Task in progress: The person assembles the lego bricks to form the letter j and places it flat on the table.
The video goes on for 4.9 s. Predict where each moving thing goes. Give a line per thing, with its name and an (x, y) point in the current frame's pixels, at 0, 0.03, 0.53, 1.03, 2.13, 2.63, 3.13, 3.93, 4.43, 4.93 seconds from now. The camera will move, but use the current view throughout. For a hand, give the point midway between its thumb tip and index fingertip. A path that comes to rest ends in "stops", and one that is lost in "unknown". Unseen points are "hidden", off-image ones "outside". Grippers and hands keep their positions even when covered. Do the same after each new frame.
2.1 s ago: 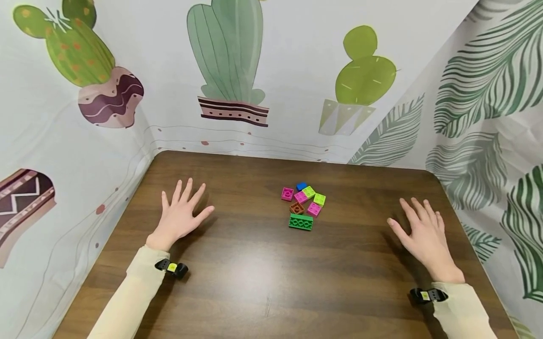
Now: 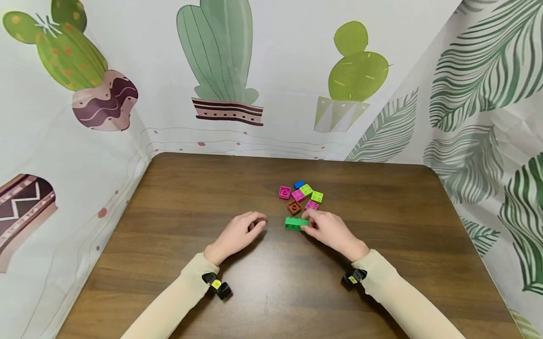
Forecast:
long green lego brick: (296, 224) (296, 225) (294, 236) (297, 241) stops
pink square lego brick: (284, 192) (284, 192) (284, 192) (284, 192) (284, 192) (284, 192) (285, 192) (277, 197) (274, 206) (278, 217)
left hand: (267, 222) (267, 222) (269, 223) (268, 224) (265, 220) (270, 218) (284, 193) (283, 198) (278, 208) (283, 218)
right hand: (303, 226) (303, 227) (303, 241) stops

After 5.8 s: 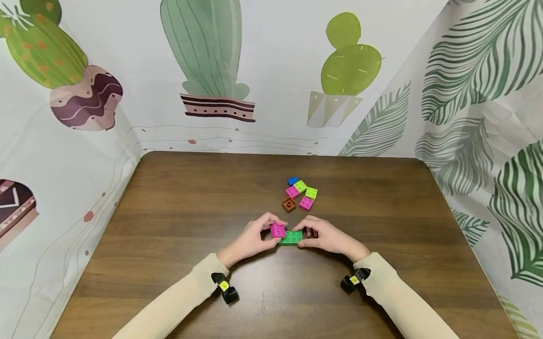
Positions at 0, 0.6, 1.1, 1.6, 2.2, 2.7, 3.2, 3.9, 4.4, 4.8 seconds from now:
pink square lego brick: (306, 202) (306, 202) (306, 202) (306, 202) (306, 202) (306, 203) (305, 216) (302, 235) stops
right hand: (296, 240) (296, 240) (296, 239) (296, 239) (310, 205) (307, 207) (306, 219) (303, 238) stops

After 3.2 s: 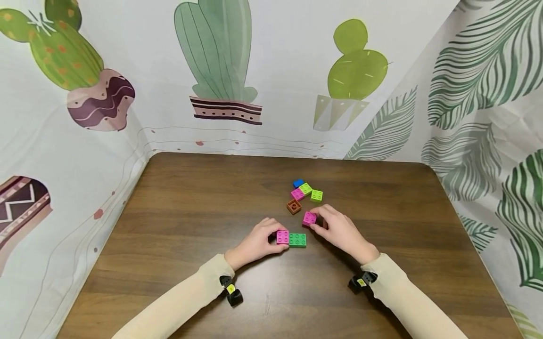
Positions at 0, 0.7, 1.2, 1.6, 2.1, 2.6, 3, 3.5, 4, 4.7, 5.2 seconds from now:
pink square lego brick: (310, 218) (307, 237) (307, 237) (306, 238) (300, 238) stops
lime square lego brick: (316, 196) (316, 196) (316, 196) (316, 196) (316, 196) (316, 196) (316, 196) (316, 196) (316, 195) (315, 198) (316, 208)
right hand: (311, 221) (308, 240) (308, 241) (307, 242) (302, 242) (301, 241) (310, 227) (317, 203) (318, 196) (319, 198) (320, 209)

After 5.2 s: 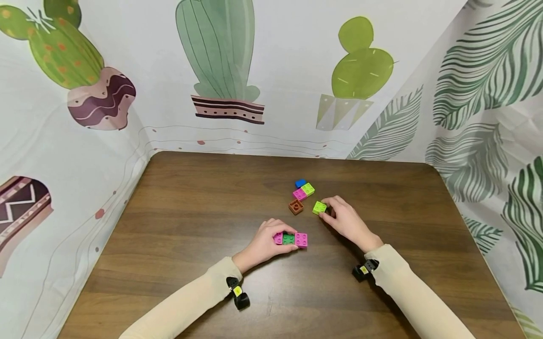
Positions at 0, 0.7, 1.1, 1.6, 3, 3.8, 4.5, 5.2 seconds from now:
lime square lego brick: (319, 208) (317, 223) (312, 229) (307, 233) (301, 238) stops
right hand: (322, 209) (319, 226) (314, 231) (309, 236) (302, 241) stops

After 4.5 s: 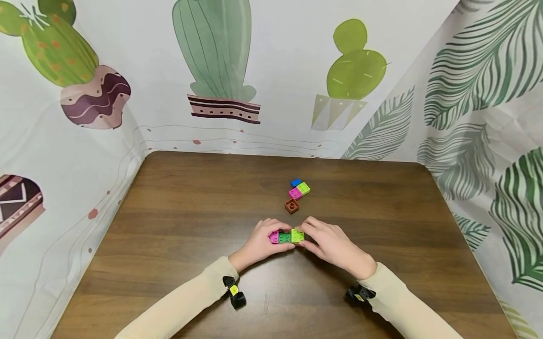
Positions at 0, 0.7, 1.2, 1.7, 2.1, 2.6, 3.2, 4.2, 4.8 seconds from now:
lime square lego brick: (304, 188) (304, 188) (304, 188) (304, 188) (301, 187) (306, 192) (315, 200) (320, 218) (313, 220)
right hand: (299, 241) (299, 240) (304, 219) (307, 195) (305, 187) (308, 192) (316, 201) (321, 219) (315, 221)

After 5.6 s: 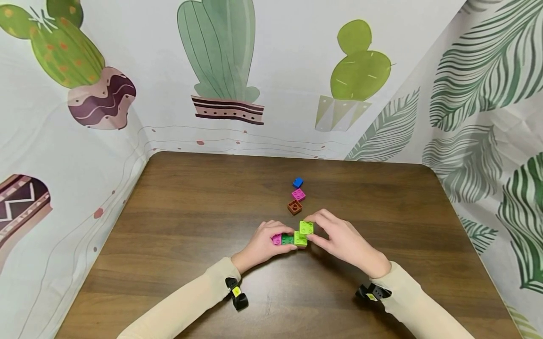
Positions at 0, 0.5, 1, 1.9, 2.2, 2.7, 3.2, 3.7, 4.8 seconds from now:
pink square lego brick: (299, 195) (299, 195) (299, 195) (299, 195) (299, 195) (299, 195) (299, 195) (299, 195) (307, 202)
right hand: (307, 231) (304, 235) (302, 237) (302, 240) (301, 240) (301, 240) (304, 219) (302, 200) (309, 205)

